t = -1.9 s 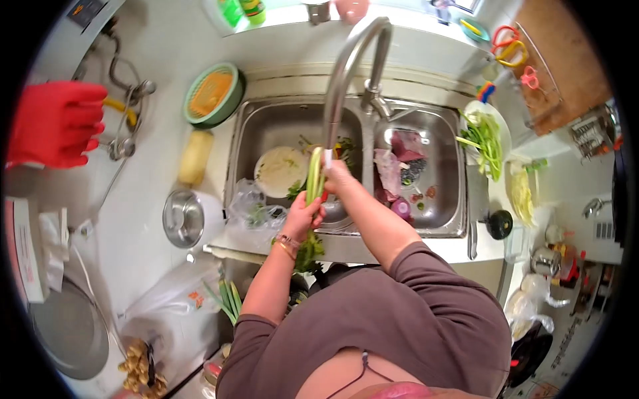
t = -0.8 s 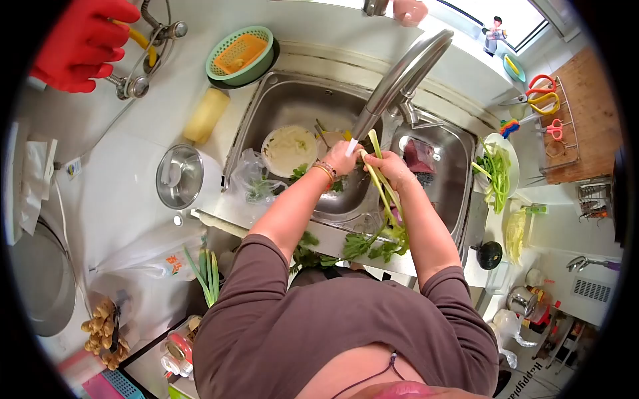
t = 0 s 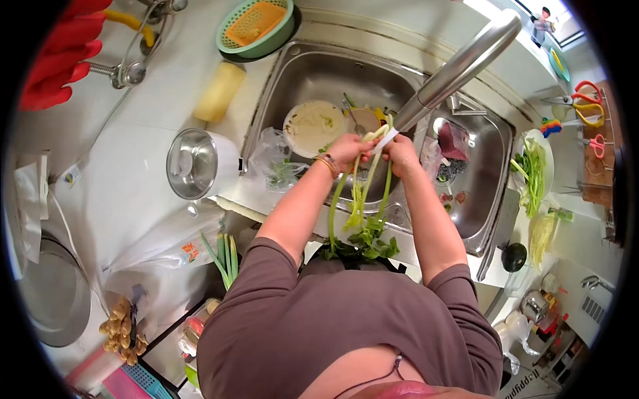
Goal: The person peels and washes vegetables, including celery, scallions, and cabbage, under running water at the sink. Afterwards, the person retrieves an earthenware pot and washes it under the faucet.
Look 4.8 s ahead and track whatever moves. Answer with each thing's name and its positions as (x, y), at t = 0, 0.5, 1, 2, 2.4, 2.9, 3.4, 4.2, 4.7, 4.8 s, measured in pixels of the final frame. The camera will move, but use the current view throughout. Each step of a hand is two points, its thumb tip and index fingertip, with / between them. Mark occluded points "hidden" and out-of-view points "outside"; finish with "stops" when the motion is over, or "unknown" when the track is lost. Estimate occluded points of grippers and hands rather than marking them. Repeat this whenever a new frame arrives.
bunch of leafy celery stalks: (363, 185) (368, 180) (369, 178) (398, 112) (407, 149) (399, 149) (382, 145) (383, 104) (361, 103) (367, 133)
left hand: (373, 145)/(373, 148) (376, 145)/(372, 151) (377, 138)/(379, 141) (396, 111)/(397, 111) (401, 146)/(399, 144) (397, 148)/(392, 150) (373, 150)/(374, 146) (412, 121)/(413, 118) (385, 115)/(390, 109) (354, 95)/(363, 97)
right hand: (380, 138)/(377, 137) (374, 132)/(373, 129) (378, 128)/(374, 133) (450, 107)/(448, 98) (440, 141)/(437, 135) (426, 135)/(422, 130) (428, 132)/(429, 119) (423, 149)/(426, 150) (395, 153)/(399, 145) (387, 167)/(394, 162)

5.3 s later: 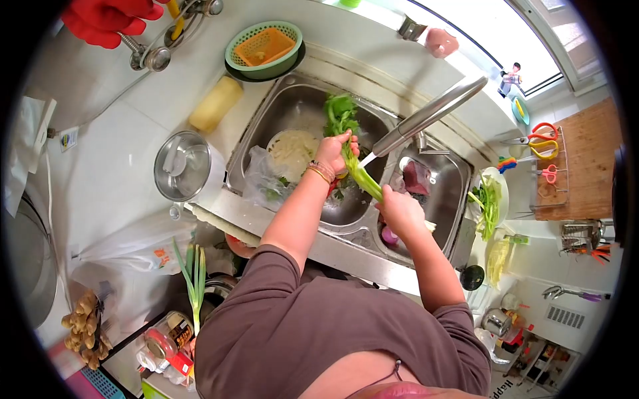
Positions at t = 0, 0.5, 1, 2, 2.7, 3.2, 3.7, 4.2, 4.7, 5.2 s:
bunch of leafy celery stalks: (363, 180) (392, 188) (425, 187) (421, 186) (426, 195) (395, 206) (390, 214) (394, 202) (430, 192) (451, 199)
left hand: (347, 129)/(351, 134) (352, 127)/(361, 129) (366, 155)/(362, 134) (350, 163)/(356, 159) (353, 165)/(356, 166) (362, 158)/(371, 157) (349, 151)/(351, 152) (362, 159)/(369, 157) (347, 183)/(354, 180) (358, 178)/(369, 169)
right hand: (385, 204)/(389, 199) (419, 228)/(432, 224) (453, 228)/(443, 219) (450, 221)/(443, 219) (446, 228)/(438, 222) (417, 235)/(410, 229) (408, 244)/(402, 242) (403, 228)/(397, 227) (439, 209)/(434, 201) (463, 219)/(456, 212)

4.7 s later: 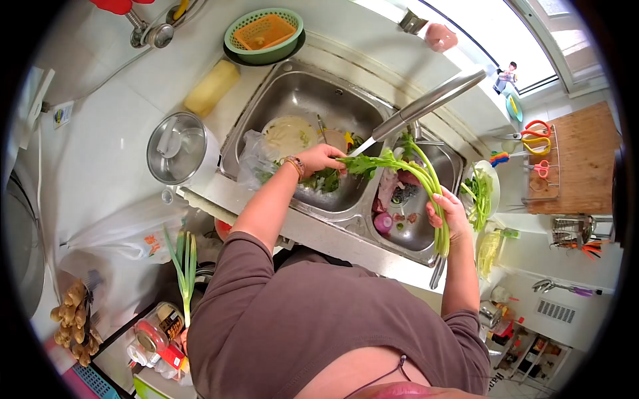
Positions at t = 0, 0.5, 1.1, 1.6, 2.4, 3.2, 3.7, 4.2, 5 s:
bunch of leafy celery stalks: (426, 180) (446, 186) (450, 187) (446, 192) (417, 185) (384, 171) (363, 172) (335, 182) (345, 137)
left hand: (344, 169)/(350, 166) (355, 163)/(366, 155) (363, 154)/(364, 156) (355, 149)/(353, 145) (381, 152)/(388, 155) (360, 189)/(352, 170) (354, 122)/(356, 132) (347, 147)/(355, 158) (330, 138)/(346, 147)
right hand: (436, 195)/(431, 188) (459, 207)/(451, 200) (458, 207)/(454, 199) (451, 212)/(447, 204) (422, 206)/(420, 204) (392, 186)/(391, 177) (377, 199)/(381, 192) (344, 186)/(332, 175) (340, 142)/(349, 140)

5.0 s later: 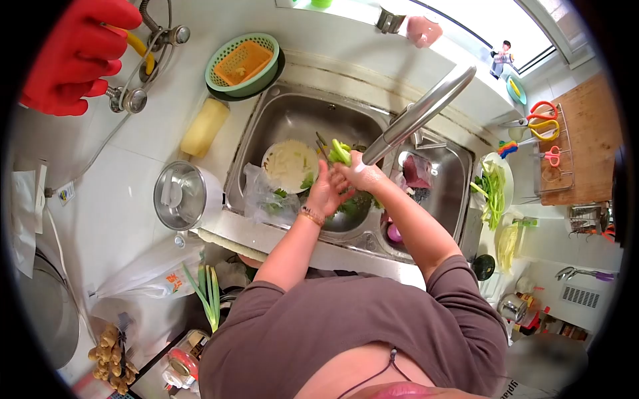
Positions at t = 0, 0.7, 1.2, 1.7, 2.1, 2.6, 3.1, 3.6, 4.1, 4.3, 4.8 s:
bunch of leafy celery stalks: (342, 156) (355, 170) (498, 180) (495, 188) stops
clear plastic bag: (268, 199) (268, 199) (270, 200) (269, 208) (278, 231) (275, 268) (268, 316) (239, 260) (239, 260) (239, 260) hidden
small celery sprig: hidden hidden hidden hidden hidden hidden hidden (317, 170) (330, 175) (344, 192) (381, 181)
left hand: (325, 163)/(344, 167) (355, 146)/(359, 148) (266, 218)/(263, 211) (227, 206)/(224, 211) (197, 234)/(199, 237) (293, 256)/(286, 239) (274, 316)/(264, 308) (250, 270)/(242, 267) (286, 216)/(284, 205) (333, 189)/(335, 181) (344, 182)/(346, 177)
right hand: (335, 166)/(345, 160) (372, 192)/(373, 178) (489, 196)/(503, 187) (470, 194)/(480, 184) (355, 242)/(351, 193) (294, 272)/(281, 253) (288, 309)/(270, 294) (325, 181)/(332, 178) (340, 183)/(337, 179) (352, 200)/(348, 194) (392, 191)/(388, 185)

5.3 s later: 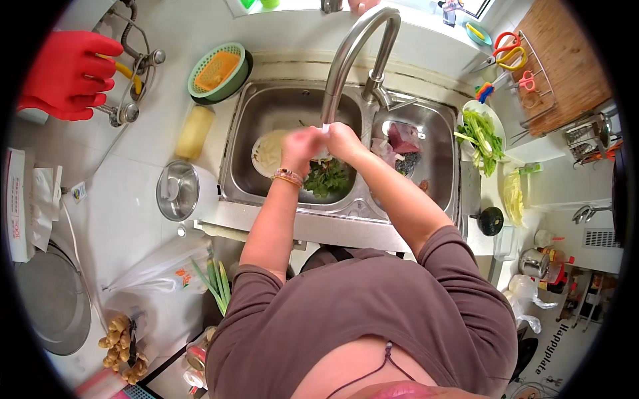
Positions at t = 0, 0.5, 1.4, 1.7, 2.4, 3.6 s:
small celery sprig: (369, 145) (387, 151) hidden hidden hidden hidden
left hand: (315, 130)/(317, 130) (342, 124)/(346, 142) (326, 171)/(323, 173) (324, 157)/(324, 156) (327, 146)/(329, 145) (321, 157)/(322, 157)
right hand: (319, 135)/(324, 139) (397, 154)/(399, 152) (439, 143)/(440, 140) (386, 158)/(387, 152) (380, 185)/(380, 174) (388, 205)/(394, 186)

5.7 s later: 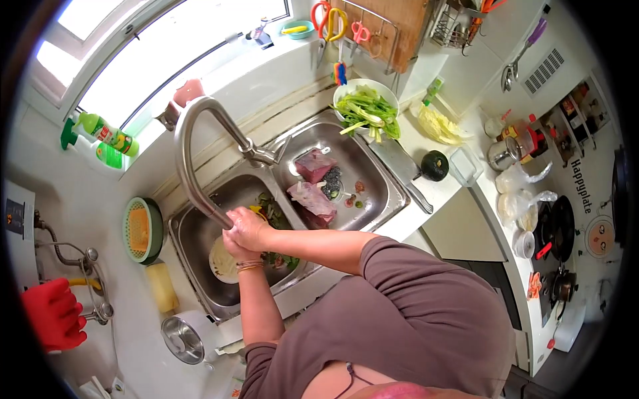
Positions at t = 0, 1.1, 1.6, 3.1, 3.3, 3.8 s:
round dark green squash: (434, 166) (432, 163) (337, 190) (244, 238) (251, 235) (378, 176)
pale napa cabbage: (439, 125) (439, 125) (439, 125) (439, 125) (439, 125) (457, 104)
left hand: (234, 222)/(238, 211) (225, 217)/(230, 218) (250, 217)/(266, 216) (223, 234)/(237, 225) (235, 234)/(245, 224) (387, 167)/(374, 166)
right hand: (231, 229)/(232, 217) (421, 159)/(426, 141) (338, 206)/(333, 175) (314, 204)/(310, 198) (416, 150)/(420, 135) (454, 117)/(456, 117)

